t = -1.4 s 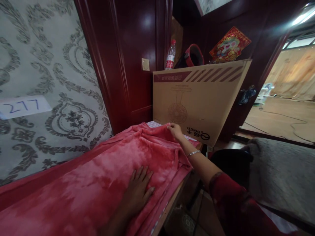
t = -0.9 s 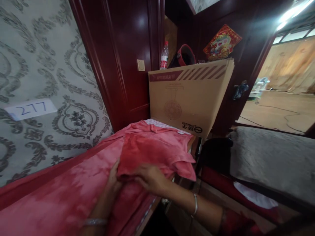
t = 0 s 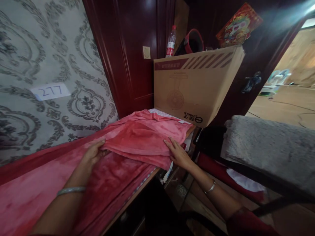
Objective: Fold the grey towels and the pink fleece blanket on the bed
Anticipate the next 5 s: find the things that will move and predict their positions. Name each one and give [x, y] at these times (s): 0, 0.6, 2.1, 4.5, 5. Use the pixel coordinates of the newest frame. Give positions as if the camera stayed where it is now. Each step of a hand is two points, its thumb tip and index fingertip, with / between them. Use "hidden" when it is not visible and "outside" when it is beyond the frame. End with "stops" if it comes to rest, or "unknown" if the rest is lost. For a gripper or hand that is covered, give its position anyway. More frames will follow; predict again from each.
pink fleece blanket: [108, 161] [110, 164] [107, 165] [48, 212] [48, 213]
left hand: [106, 143]/[107, 139] [107, 151]/[105, 149] [102, 153]/[103, 142] unknown
right hand: [172, 155]/[164, 141] [173, 159]/[168, 156] [173, 164]/[176, 154] outside outside

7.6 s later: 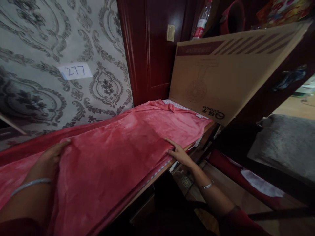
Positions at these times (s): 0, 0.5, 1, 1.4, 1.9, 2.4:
pink fleece blanket: [96, 167] [95, 167] [93, 180] [101, 173] [95, 176] [90, 177]
right hand: [168, 152]/[161, 140] [169, 152]/[162, 140] [170, 154]/[165, 142] [170, 154]/[167, 143] [169, 155]/[164, 143] [171, 140]/[168, 131]

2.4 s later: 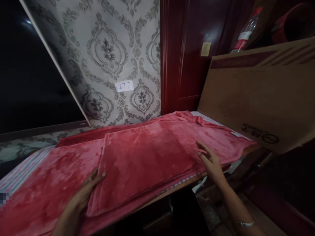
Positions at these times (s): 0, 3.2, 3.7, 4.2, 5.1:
pink fleece blanket: [121, 167] [147, 147] [141, 158] stops
right hand: [197, 152]/[195, 142] [223, 108]/[223, 104] [194, 138]/[193, 131] [191, 137]/[190, 131] [189, 146]/[187, 139]

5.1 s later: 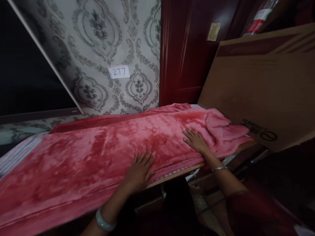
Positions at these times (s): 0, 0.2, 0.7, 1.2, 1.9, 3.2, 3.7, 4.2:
pink fleece blanket: [130, 149] [130, 149] [130, 149] [130, 149] [130, 149] [114, 158] [119, 156] [148, 145]
left hand: [153, 171]/[155, 157] [149, 175]/[153, 161] [125, 176]/[125, 162] [124, 179]/[124, 165] [81, 189]/[79, 178] outside outside [123, 160]/[133, 157]
right hand: [183, 139]/[182, 132] [184, 139]/[182, 132] [185, 140]/[183, 133] [146, 146]/[144, 137] [123, 158]/[120, 150] [124, 158]/[120, 150] [121, 157]/[118, 149] [137, 132]/[131, 130]

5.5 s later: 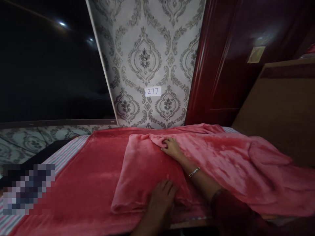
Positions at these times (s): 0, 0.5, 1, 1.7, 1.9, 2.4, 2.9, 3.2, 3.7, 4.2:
pink fleece blanket: [190, 167] [188, 166] [188, 167] [190, 169] [192, 168] [191, 168] [193, 169] [196, 166] [193, 166] [188, 163]
left hand: [169, 201]/[178, 187] [175, 195]/[177, 190] [167, 196]/[178, 186] [179, 196]/[188, 189] [178, 196]/[189, 188] [182, 198]/[192, 191] [180, 198]/[190, 190] [184, 188]/[192, 181] [165, 158]/[167, 154] [171, 133]/[168, 133]
right hand: [162, 149]/[162, 143] [164, 137]/[164, 135] [166, 136]/[168, 137] [173, 142]/[177, 143] [176, 143]/[180, 145] [180, 156]/[182, 152] [183, 167]/[182, 152] [185, 160]/[184, 144] [187, 174]/[187, 157] [190, 173]/[188, 160]

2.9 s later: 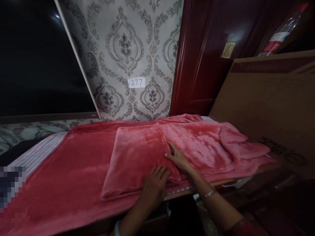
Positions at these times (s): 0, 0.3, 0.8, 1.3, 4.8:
pink fleece blanket: [175, 154] [177, 152] [176, 151] [172, 148] [138, 157]
left hand: [162, 179]/[170, 171] [165, 170]/[172, 163] [149, 147]/[151, 143] [155, 124]/[153, 125] [36, 195]/[33, 192]
right hand: [165, 153]/[165, 140] [167, 147]/[166, 133] [168, 159]/[169, 144] [171, 157]/[170, 147] [108, 144]/[105, 137]

